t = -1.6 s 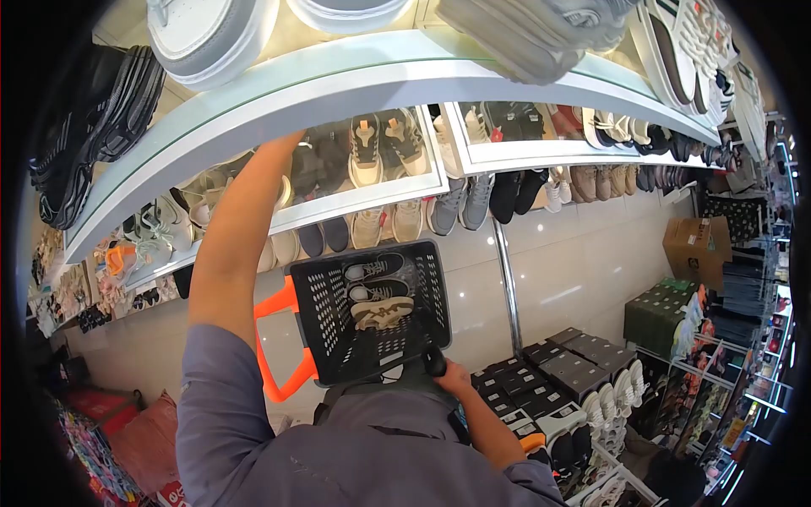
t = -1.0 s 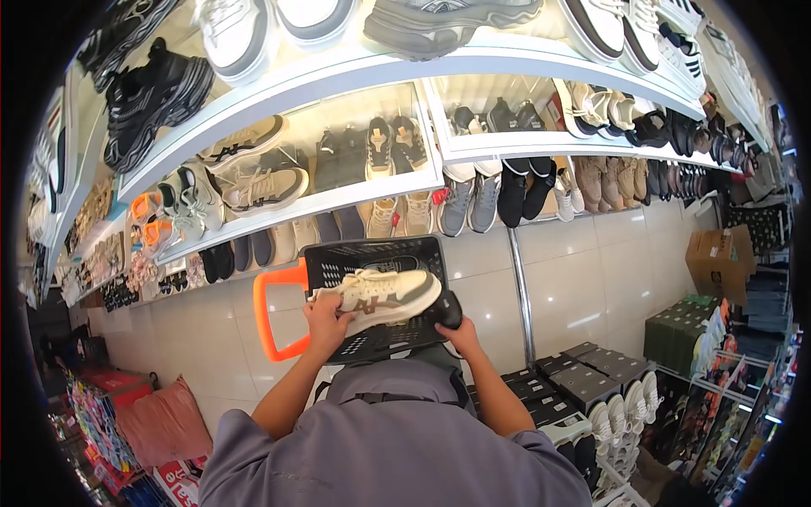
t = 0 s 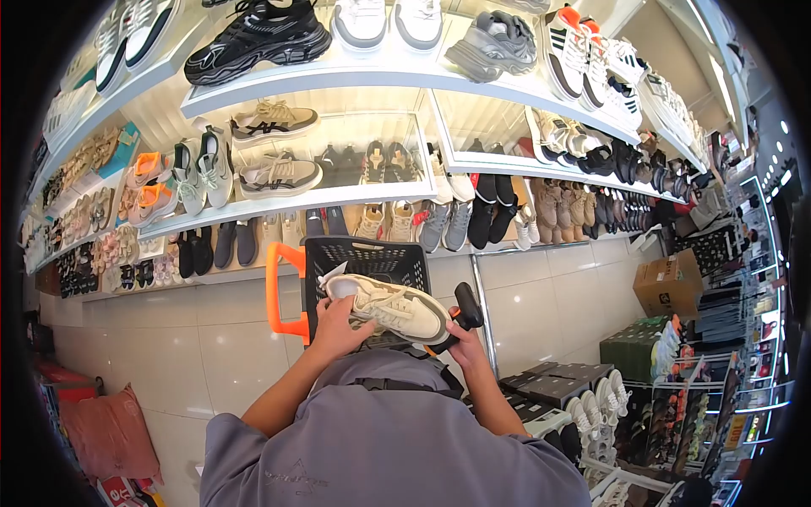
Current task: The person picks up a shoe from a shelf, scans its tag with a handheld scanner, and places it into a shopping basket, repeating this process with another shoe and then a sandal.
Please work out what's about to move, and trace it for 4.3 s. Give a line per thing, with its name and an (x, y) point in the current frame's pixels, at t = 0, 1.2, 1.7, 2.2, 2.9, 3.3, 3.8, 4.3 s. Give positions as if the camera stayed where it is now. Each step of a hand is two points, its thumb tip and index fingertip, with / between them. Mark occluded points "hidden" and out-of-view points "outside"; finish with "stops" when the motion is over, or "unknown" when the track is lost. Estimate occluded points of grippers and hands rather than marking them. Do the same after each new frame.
cream sneaker with brown stripes: (388, 308) (330, 315) (350, 344) (349, 342) (359, 327) (370, 310) (357, 274) (394, 273)
black handheld barcode scanner: (468, 307) (450, 318) (465, 317) (442, 318) (447, 294) (458, 281) (438, 283) (455, 284)
left hand: (371, 323)/(359, 302) (293, 260)/(303, 270) (323, 309)/(304, 315) (319, 297)/(309, 318) (339, 323)/(332, 304) (340, 319)/(338, 296) (363, 259)/(347, 252) (373, 259)/(366, 262)
right hand: (448, 325)/(452, 311) (411, 344)/(408, 317) (424, 350)/(435, 301) (405, 356)/(416, 292) (420, 317)/(423, 284) (426, 302)/(434, 264) (417, 294)/(417, 284) (437, 297)/(439, 294)

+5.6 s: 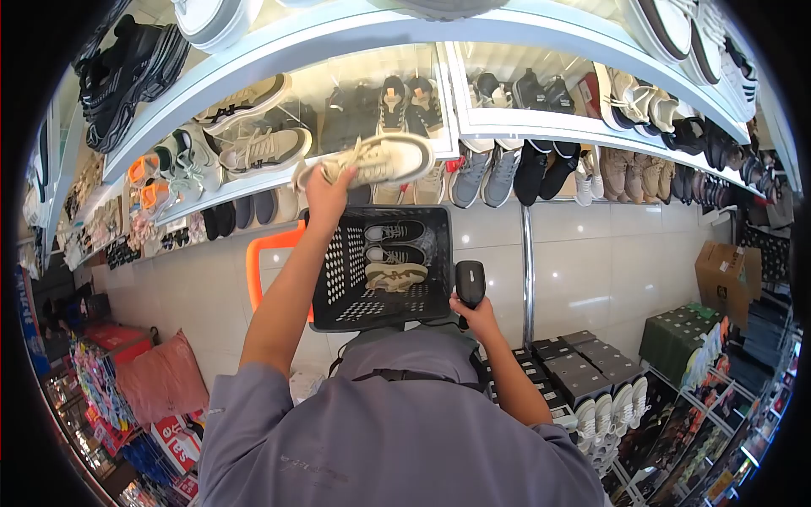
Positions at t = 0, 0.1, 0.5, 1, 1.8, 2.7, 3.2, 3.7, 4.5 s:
cream sneaker with brown stripes: (367, 162) (367, 133) (370, 90) hidden hidden hidden hidden hidden hidden
black handheld barcode scanner: (470, 284) (464, 290) (443, 304) (437, 311) (445, 306) (467, 315) (465, 318) (457, 315) (423, 304)
left hand: (353, 169)/(344, 166) (354, 138)/(341, 135) (359, 81)/(344, 81) (362, 43)/(350, 37) (380, 63)/(374, 61) (367, 76)/(366, 76) (382, 67)/(384, 67) (374, 95)/(379, 95) (370, 307)/(370, 309)
right hand: (452, 302)/(456, 295) (446, 308)/(451, 301) (425, 320)/(432, 314) (418, 326)/(432, 321) (426, 322)/(439, 319) (451, 332)/(458, 328) (450, 332)/(458, 329) (441, 332)/(449, 330) (410, 321)/(421, 313)

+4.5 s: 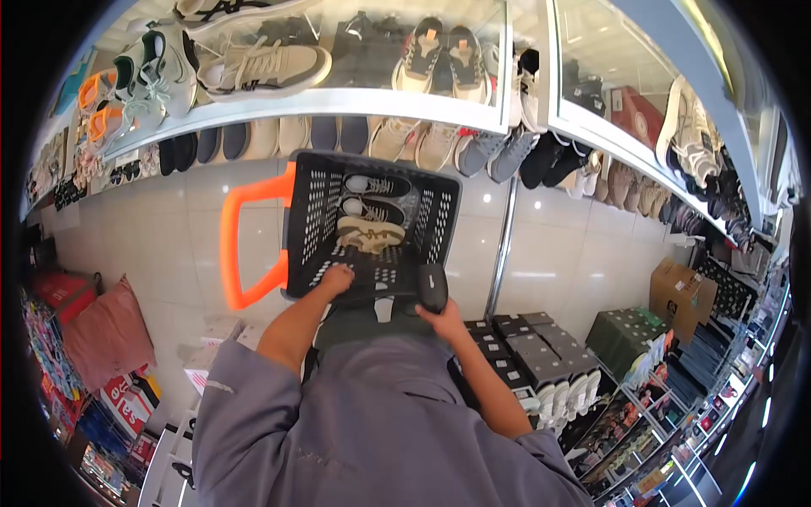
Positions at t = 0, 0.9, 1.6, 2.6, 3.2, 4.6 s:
cream sneaker with brown stripes: (370, 234) (370, 234) (373, 234) (406, 128) (433, 69) (438, 70)
black handheld barcode scanner: (432, 288) (399, 304) (401, 299) (437, 304) (443, 330) (440, 327)
left hand: (353, 273)/(352, 276) (348, 254)/(346, 256) (347, 237)/(340, 236) (329, 152)/(317, 158) (381, 60)/(370, 48) (380, 95)/(375, 64)
right hand: (417, 306)/(427, 296) (401, 323)/(405, 306) (400, 313)/(402, 296) (430, 328)/(435, 313) (430, 353)/(442, 334) (427, 351)/(441, 331)

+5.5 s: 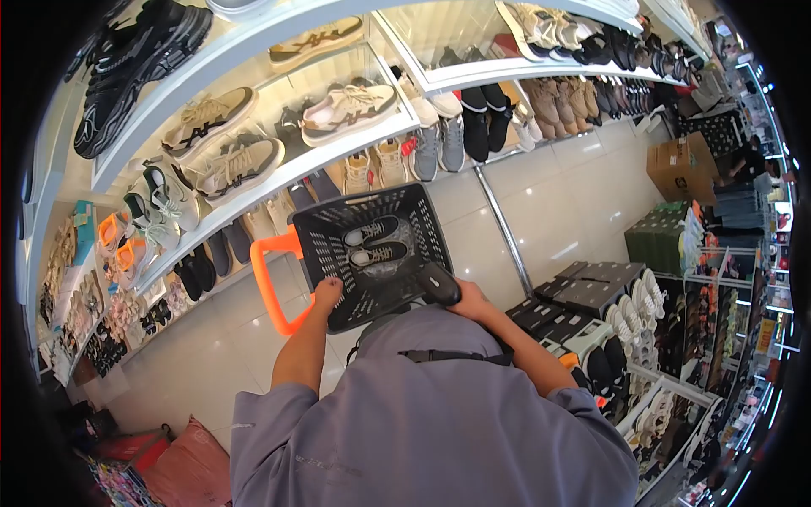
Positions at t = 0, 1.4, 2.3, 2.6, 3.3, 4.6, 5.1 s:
black handheld barcode scanner: (438, 285) (462, 259) (462, 268) (448, 270) (424, 282) (439, 280) (454, 264)
left hand: (340, 282)/(341, 285) (397, 304)/(394, 306) (397, 316)/(397, 320) (390, 317)/(388, 318) (371, 306)/(370, 307) (378, 261)/(373, 259) (388, 265)/(381, 271)
right hand: (444, 305)/(444, 282) (476, 273)/(464, 255) (469, 280)/(460, 265) (459, 281)/(452, 265) (436, 293)/(431, 277) (447, 283)/(442, 271) (470, 270)/(462, 258)

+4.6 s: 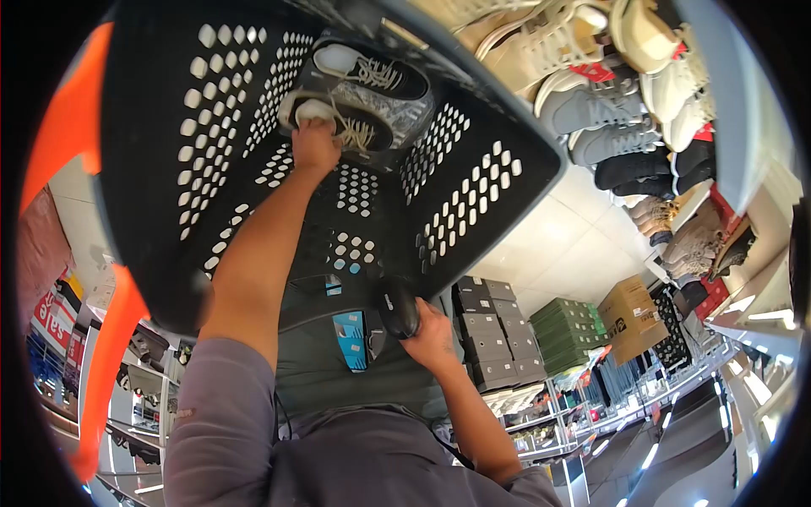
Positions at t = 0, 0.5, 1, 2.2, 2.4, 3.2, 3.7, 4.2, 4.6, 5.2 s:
black sneaker with cream laces: (342, 125) (356, 270) (586, 453) hidden hidden hidden hidden hidden hidden hidden
black sneaker with cream laces: (371, 71) (371, 71) (371, 71) (371, 71) (371, 71) (371, 71) (371, 71) (371, 71) (371, 71) (368, 124)
black handheld barcode scanner: (395, 308) (448, 407) (510, 439) (636, 355) (637, 348) (628, 358) (525, 362) (388, 314) (404, 216) (419, 221)
left hand: (335, 139)/(332, 127) (338, 310)/(309, 307) outside unknown
right hand: (403, 327)/(412, 301) (456, 423)/(468, 405) (489, 456)/(514, 430) (615, 381)/(630, 350) (616, 377)/(628, 344) (606, 388)/(623, 352) (506, 395)/(522, 361) (377, 347)/(390, 317) (377, 245)/(380, 228) (390, 248)/(394, 235)

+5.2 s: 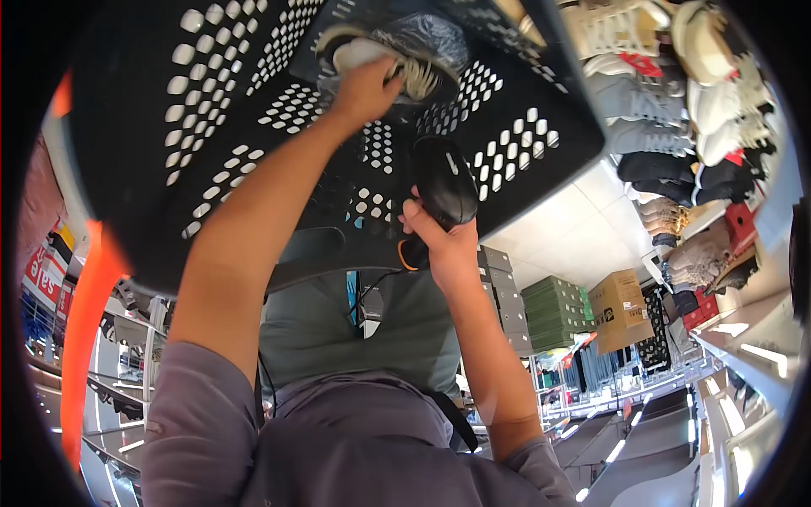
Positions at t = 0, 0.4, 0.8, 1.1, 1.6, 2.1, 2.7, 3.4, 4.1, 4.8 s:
black sneaker with cream laces: (393, 68) (452, 339) outside (660, 506) hidden hidden hidden hidden hidden hidden
black handheld barcode scanner: (445, 181) (499, 384) (602, 496) (667, 482) (706, 465) (712, 448) (706, 454) (608, 333) (454, 362) (446, 346)
black shopping basket with orange handle: (336, 127) (336, 127) (336, 127) (336, 127) (336, 127) (336, 127) (336, 127) (336, 127) (318, 366) (336, 241)
left hand: (403, 78)/(393, 66) (427, 371)/(410, 355) outside outside unknown
right hand: (408, 208)/(414, 194) (458, 404)/(504, 380) outside/(578, 502) (639, 499)/(647, 493) (689, 480)/(699, 472) (694, 464)/(704, 451) (683, 471)/(696, 458) (587, 352)/(606, 328) (444, 381)/(469, 356) (423, 364)/(442, 343)

